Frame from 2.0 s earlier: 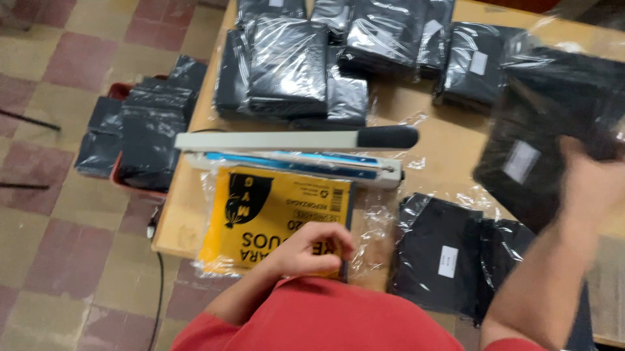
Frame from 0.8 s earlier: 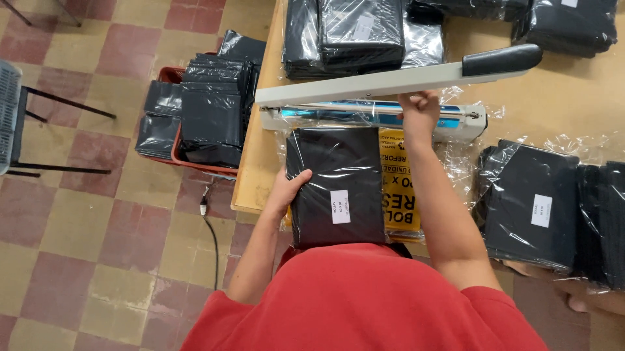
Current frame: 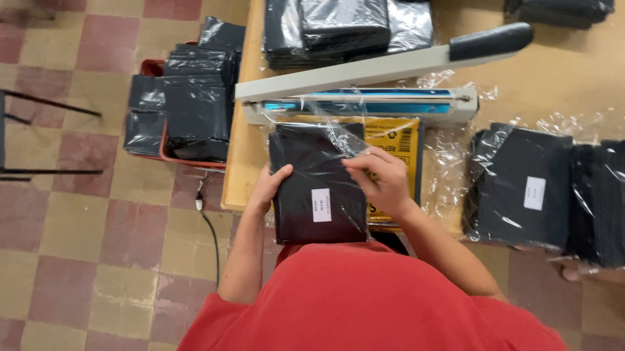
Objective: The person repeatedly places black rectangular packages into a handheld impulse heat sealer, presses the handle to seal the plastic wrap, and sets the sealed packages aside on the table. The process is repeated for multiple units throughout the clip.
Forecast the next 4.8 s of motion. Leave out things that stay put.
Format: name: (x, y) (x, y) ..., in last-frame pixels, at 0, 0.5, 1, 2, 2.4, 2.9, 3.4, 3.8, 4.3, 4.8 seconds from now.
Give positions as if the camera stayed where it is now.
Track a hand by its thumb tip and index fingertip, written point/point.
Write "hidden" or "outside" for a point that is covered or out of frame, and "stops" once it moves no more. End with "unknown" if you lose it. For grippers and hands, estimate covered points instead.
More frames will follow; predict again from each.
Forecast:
black package in clear wrap with white label: (318, 182) (319, 181) (326, 180) (353, 180) (353, 180) (351, 179) (347, 177) (348, 169) stops
clear plastic offcut strip: (342, 137) (493, 166) stops
left hand: (294, 164)/(288, 162) (291, 161)/(288, 153) (306, 161)/(289, 146) (282, 100)/(283, 99) (299, 119)/(298, 119) (294, 119)/(295, 118) (296, 106)/(290, 110) (296, 104)/(295, 102) (297, 108)/(299, 104) (295, 102)/(293, 100)
right hand: (350, 162)/(348, 163) (492, 183)/(510, 168) (354, 139)/(362, 130) (397, 97)/(397, 98) (396, 96)/(396, 98) (394, 111)/(393, 112) (397, 106)/(395, 107) (399, 98)/(399, 99) (401, 94)/(400, 94) (399, 93)/(395, 94)

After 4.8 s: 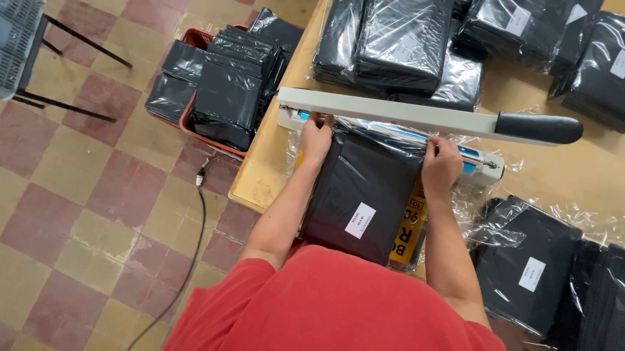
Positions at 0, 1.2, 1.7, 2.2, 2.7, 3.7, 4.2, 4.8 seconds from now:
black package in clear wrap with white label: (362, 195) (358, 195) (358, 194) (360, 191) (361, 187) (360, 182) (360, 184) (358, 189)
white impulse heat sealer arm with black grip: (430, 115) (430, 115) (408, 123) (395, 130) stops
left hand: (331, 118)/(330, 116) (327, 117)/(320, 119) (324, 121)/(317, 121) (323, 122)/(314, 126) (354, 154)/(327, 150) (360, 153)/(333, 147) (359, 154)/(333, 146) (351, 159)/(328, 152)
right hand: (432, 140)/(428, 139) (437, 139)/(439, 142) (405, 106)/(420, 117) (402, 113)/(412, 123) (393, 119)/(412, 125) stops

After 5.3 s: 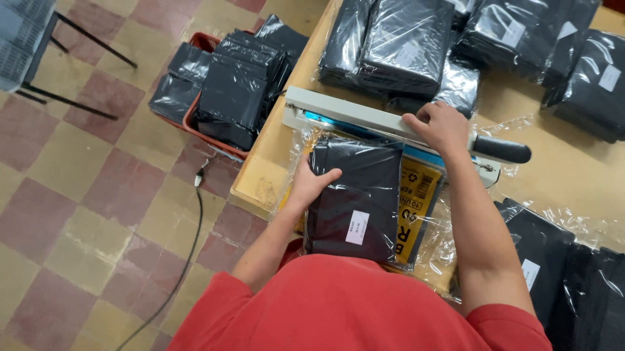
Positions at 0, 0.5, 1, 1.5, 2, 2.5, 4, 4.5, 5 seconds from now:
black package in clear wrap with white label: (353, 198) (388, 209) (610, 190) outside (595, 69) (580, 79) stops
black package in clear wrap with white label: (598, 300) (598, 300) (598, 300) (598, 300) (598, 300) (598, 300) (583, 327) (574, 348) (473, 252)
white impulse heat sealer arm with black grip: (406, 126) (420, 119) stops
left hand: (343, 173)/(317, 163) (402, 243)/(397, 184) outside (481, 166)/(477, 142) (413, 168)/(414, 156) (342, 167)/(341, 158) (572, 314)/(541, 294) (574, 319)/(543, 294) (447, 252)/(441, 191)
right hand: (402, 114)/(417, 120) (392, 243)/(395, 231) (583, 208)/(591, 190) outside outside (430, 155)/(444, 128) outside outside (481, 289)/(498, 270)

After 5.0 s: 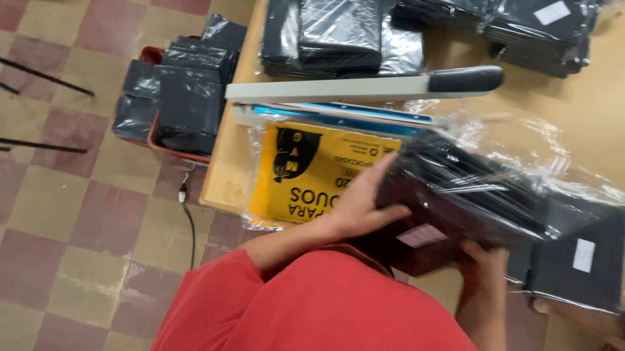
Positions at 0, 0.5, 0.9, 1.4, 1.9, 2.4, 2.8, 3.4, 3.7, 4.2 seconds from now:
black package in clear wrap with white label: (449, 207) (340, 179) (344, 187) (344, 188) (343, 191) (343, 191) (343, 187) (337, 180) stops
left hand: (410, 211)/(396, 153) (296, 130)/(292, 138) (289, 112)/(294, 116) (281, 107)/(285, 109) (272, 104)/(279, 108) (268, 105)/(273, 106) (280, 114)/(280, 116) (281, 109)/(280, 109) (281, 108)/(285, 104) (280, 108)/(274, 107)
right hand: (459, 241)/(474, 219) (360, 145)/(370, 133) (370, 126)/(375, 126) (379, 117)/(382, 117) (381, 117)/(383, 116) (381, 116)/(381, 116) (379, 117)/(382, 118) (383, 112)/(386, 112) (382, 111)/(388, 111) (379, 110)/(378, 111)

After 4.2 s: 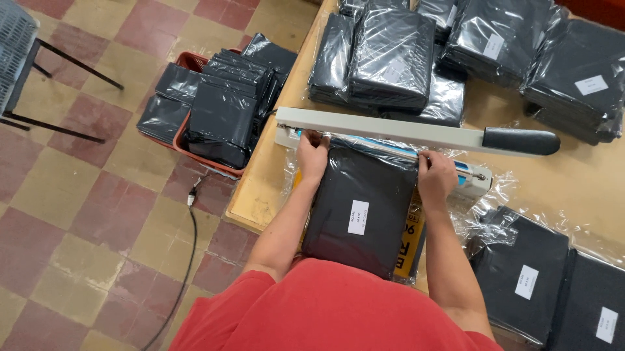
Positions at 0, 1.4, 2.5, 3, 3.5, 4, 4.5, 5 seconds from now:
black package in clear wrap with white label: (360, 209) (362, 206) (369, 203) (368, 205) (367, 208) (365, 210) (349, 218) (384, 232)
white impulse heat sealer arm with black grip: (417, 133) (391, 145) (392, 146) (392, 148) (392, 147) (392, 146) (397, 143) (414, 134)
left hand: (326, 137)/(319, 136) (344, 162)/(325, 163) (362, 167)/(338, 162) (365, 167)/(339, 160) (365, 168)/(336, 159) (361, 170)/(337, 164) (331, 191)/(312, 180) (360, 240)/(337, 202)
right hand: (421, 153)/(420, 154) (384, 132)/(400, 139) (383, 134)/(401, 141) (383, 135)/(400, 142) (383, 134)/(401, 143) (383, 133)/(401, 144) (389, 130)/(403, 135) (374, 258)/(385, 235)

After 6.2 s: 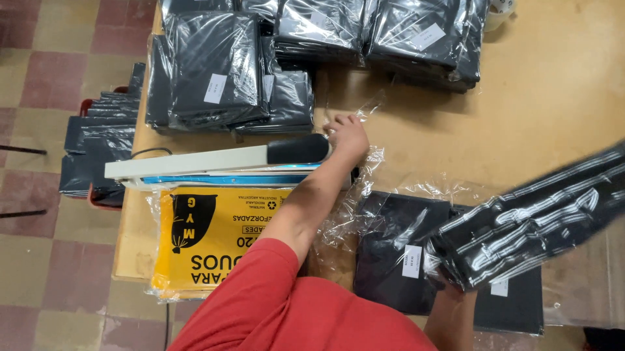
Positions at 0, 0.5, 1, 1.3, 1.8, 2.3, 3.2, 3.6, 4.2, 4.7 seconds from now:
black package in clear wrap with white label: (532, 222) (430, 137) (385, 107) (380, 113) stops
black package in clear wrap with white label: (400, 252) (400, 252) (400, 252) (400, 252) (398, 247) (369, 257) (443, 286) (416, 283) (428, 290) (350, 288)
clear plastic offcut strip: (365, 113) (361, 203) (324, 216) (312, 225) hidden hidden hidden hidden hidden hidden
left hand: (359, 136)/(350, 119) (413, 173)/(422, 184) (352, 263)/(360, 234) (306, 270)/(312, 252) (333, 295)/(332, 268) (334, 278)/(321, 259) (350, 254)/(359, 232) (379, 239)/(376, 242) (426, 176)/(420, 170) (295, 310)/(304, 238)
right hand: (471, 225)/(458, 216) (451, 160)/(440, 159) (382, 123)/(374, 124) (378, 139)/(374, 145) (410, 255)/(438, 265) (390, 261)/(397, 260) (434, 329)/(426, 297) (427, 325)/(415, 295) (432, 331)/(424, 303) (373, 330)/(391, 290)

